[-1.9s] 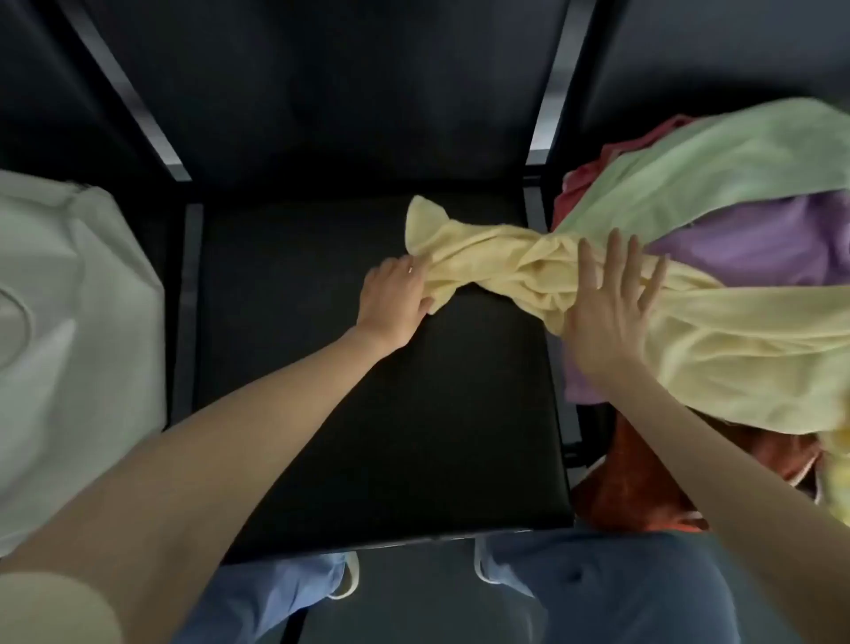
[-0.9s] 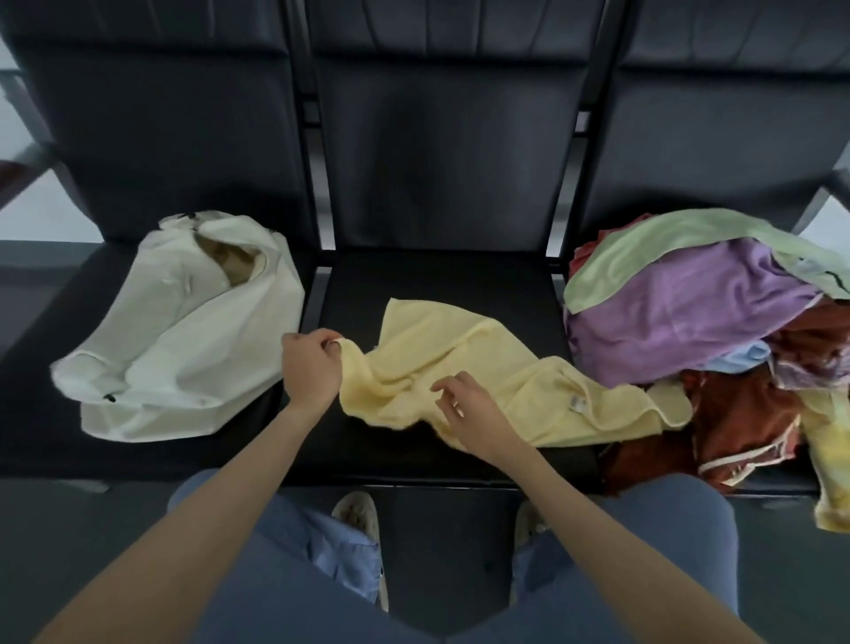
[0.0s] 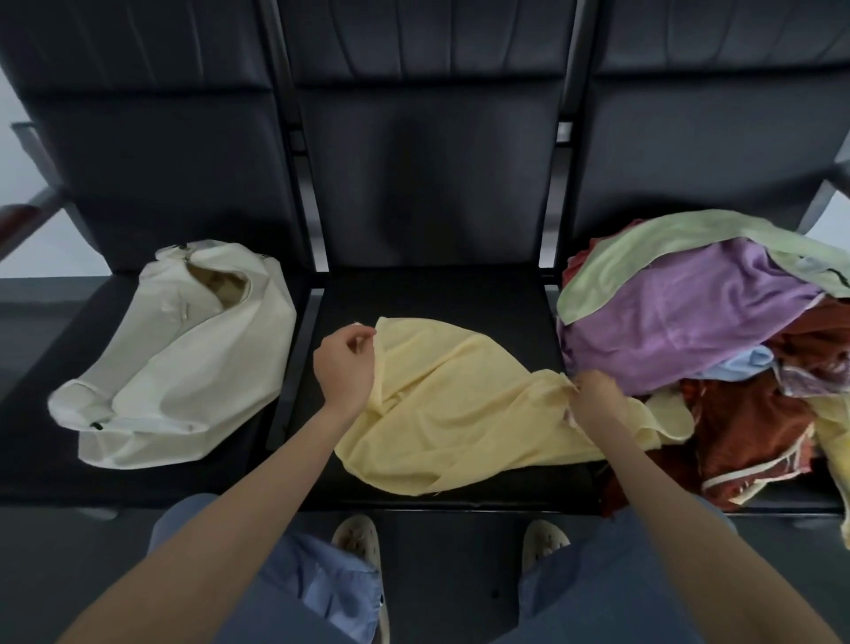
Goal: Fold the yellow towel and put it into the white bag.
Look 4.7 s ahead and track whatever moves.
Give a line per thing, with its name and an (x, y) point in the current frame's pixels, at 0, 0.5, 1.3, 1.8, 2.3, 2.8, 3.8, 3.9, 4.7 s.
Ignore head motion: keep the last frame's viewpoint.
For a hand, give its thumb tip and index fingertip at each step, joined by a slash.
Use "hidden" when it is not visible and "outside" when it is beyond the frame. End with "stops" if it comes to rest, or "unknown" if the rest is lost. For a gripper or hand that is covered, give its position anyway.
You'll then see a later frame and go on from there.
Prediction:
yellow towel: (465, 409) (482, 420) (460, 422) (496, 404) (515, 376) (456, 408) (433, 335) (437, 358) (435, 369)
left hand: (368, 335)/(377, 334) (470, 343)/(464, 325) (466, 367)/(465, 359) (377, 436)/(384, 429) (331, 347)/(343, 339) (229, 286)/(249, 289) (317, 379)/(329, 376) (319, 421)/(329, 422) (517, 457)/(517, 447)
right hand: (570, 392)/(576, 388) (519, 371)/(515, 366) (489, 354)/(492, 351) (564, 318)/(566, 316) (676, 244)/(679, 247) (715, 263)/(715, 269) (551, 386)/(558, 383) (542, 419)/(550, 420) (546, 459)/(548, 450)

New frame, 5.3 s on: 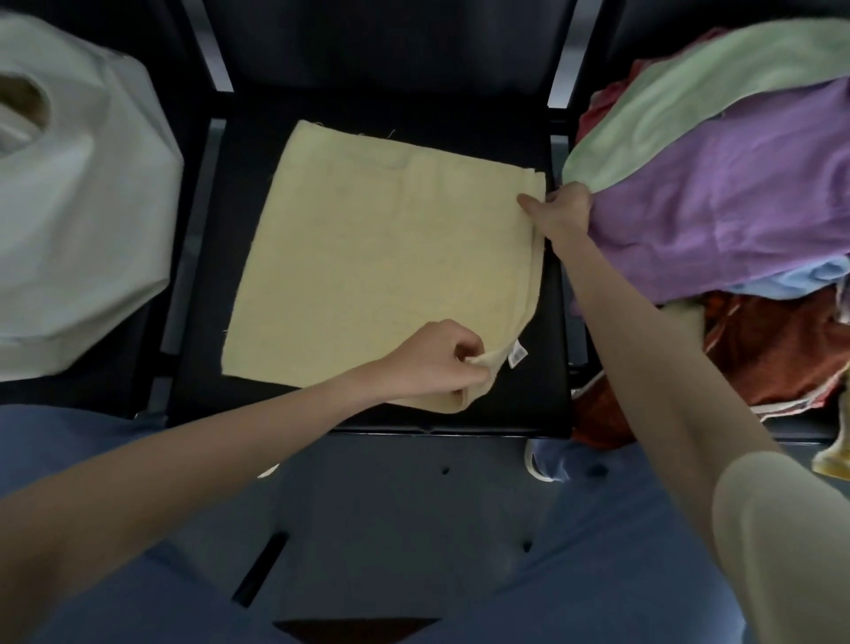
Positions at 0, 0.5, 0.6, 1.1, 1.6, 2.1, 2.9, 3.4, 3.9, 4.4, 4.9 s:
yellow towel: (392, 259) (411, 302) (394, 299) (368, 310) (362, 301) (367, 327) (371, 328) (373, 323) (361, 372) (377, 336) (360, 339)
left hand: (481, 372)/(469, 378) (490, 448)/(486, 441) (458, 445)/(457, 439) (297, 394)/(300, 401) (276, 366)/(253, 367) (286, 404)/(280, 410) (306, 334)/(299, 317) (299, 420)/(322, 378) (298, 423)/(303, 423) (311, 294)/(301, 259) (324, 328)/(306, 321)
right hand: (517, 196)/(546, 203) (554, 171)/(571, 174) (523, 156)/(539, 154) (360, 162)/(366, 160) (427, 308)/(444, 291) (418, 423)/(423, 441) (428, 348)/(435, 346) (433, 408)/(408, 345) (432, 404)/(437, 405) (419, 288)/(441, 278) (397, 311)/(429, 302)

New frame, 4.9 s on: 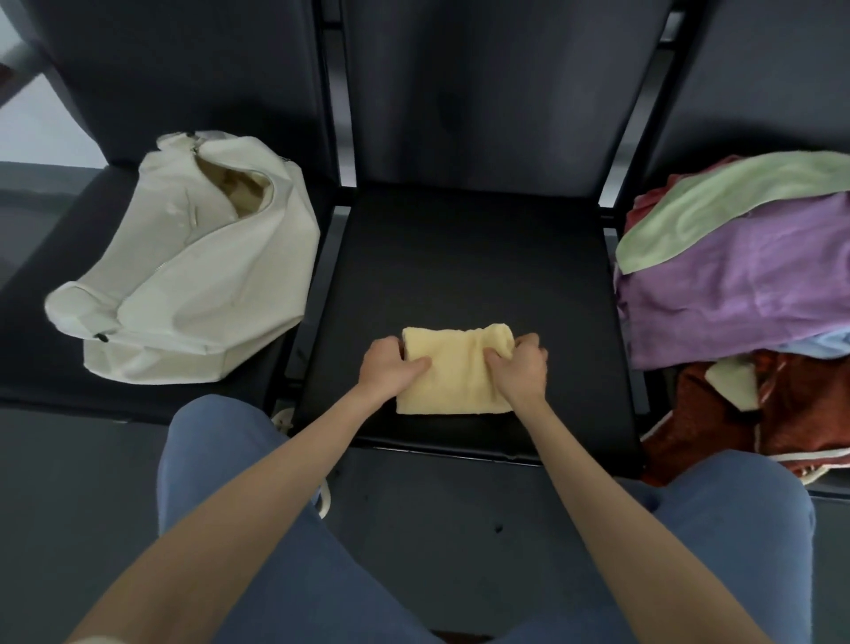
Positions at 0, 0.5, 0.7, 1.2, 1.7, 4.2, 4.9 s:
yellow towel: (456, 370) (267, 238) (178, 212) (158, 191) (250, 222) (133, 198) hidden
white bag: (193, 263) (193, 263) (193, 263) (193, 263) (193, 263) (221, 283) (233, 237)
left hand: (428, 359)/(410, 354) (202, 187)/(176, 177) (119, 161)/(90, 144) (93, 103)/(93, 114) (213, 235)/(192, 235) (53, 144)/(48, 163) (219, 201)/(210, 176)
right hand: (489, 349)/(513, 344) (306, 217)/(344, 212) (233, 232)/(230, 213) (130, 180)/(156, 169) (229, 196)/(243, 185) (143, 196)/(150, 190) (384, 212)/(380, 200)

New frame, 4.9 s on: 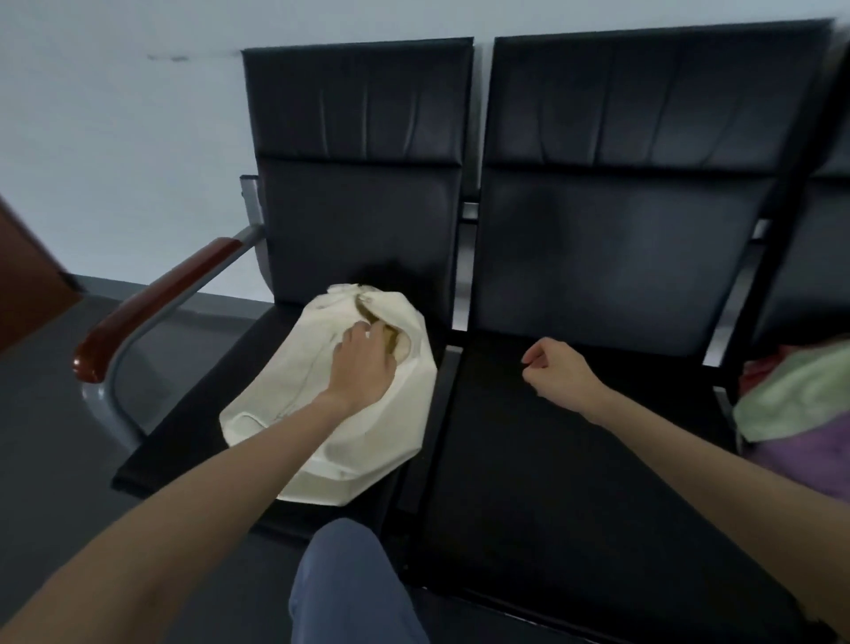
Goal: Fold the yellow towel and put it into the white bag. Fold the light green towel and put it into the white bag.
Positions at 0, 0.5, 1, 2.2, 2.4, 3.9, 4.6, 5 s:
light green striped towel: (800, 392) (800, 392) (800, 392) outside (830, 347) (562, 487) stops
left hand: (387, 349)/(382, 330) (615, 385)/(613, 357) outside outside (726, 233)/(732, 243) (541, 479)/(532, 486) (606, 506)/(618, 508) (625, 547)/(632, 544)
right hand: (527, 371)/(522, 360) (804, 477)/(803, 466) outside outside outside (645, 515)/(639, 516) (683, 542)/(669, 514) (658, 544)/(669, 528)

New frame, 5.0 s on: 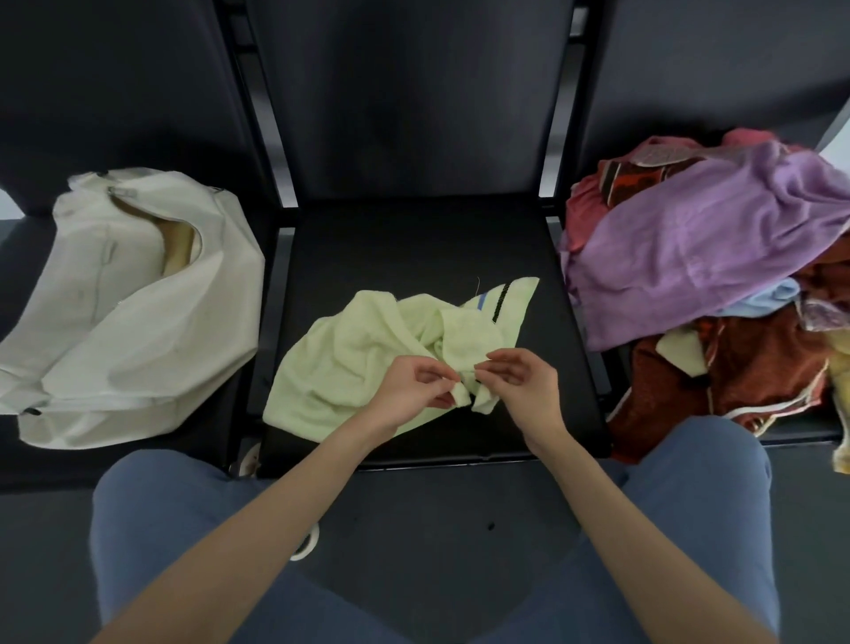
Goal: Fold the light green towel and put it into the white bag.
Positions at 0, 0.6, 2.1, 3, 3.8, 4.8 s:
light green striped towel: (398, 348) (397, 350) (461, 359) (440, 345) (455, 184) (439, 325)
left hand: (451, 385)/(457, 381) (451, 376)/(444, 367) (338, 256)/(342, 251) (216, 232)/(245, 249) (248, 128)/(285, 121) (515, 435)/(504, 390)
right hand: (478, 375)/(489, 358) (466, 401)/(469, 386) (611, 332)/(615, 323) (687, 214)/(685, 209) (638, 158)/(638, 143) (553, 412)/(556, 387)

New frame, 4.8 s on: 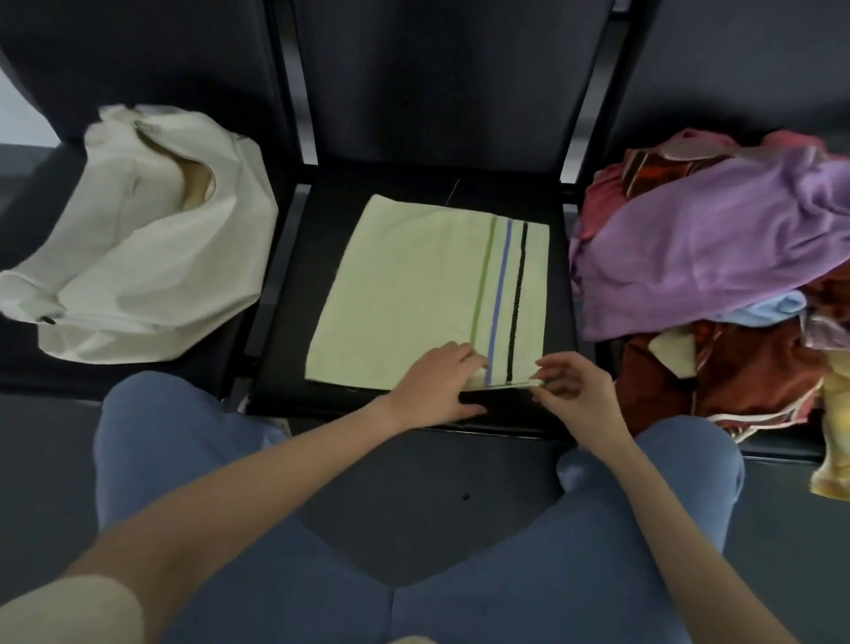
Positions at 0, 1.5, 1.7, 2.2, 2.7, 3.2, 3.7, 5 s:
light green striped towel: (432, 292) (423, 305) (415, 307) (410, 299) (416, 324) (414, 314) (418, 312) (413, 343)
left hand: (490, 407)/(486, 364) (415, 377)/(419, 382) (370, 368)/(370, 368) (346, 352)/(335, 352) (358, 387)/(349, 392) (357, 332)/(362, 334) (371, 331)/(369, 309) (361, 317)/(353, 297)
right hand: (530, 391)/(535, 366) (462, 199)/(471, 200) (419, 211)/(426, 210) (447, 287)/(454, 281) (455, 399)/(465, 401) (470, 347)/(465, 349) (462, 337)/(484, 315) (455, 325)/(472, 303)

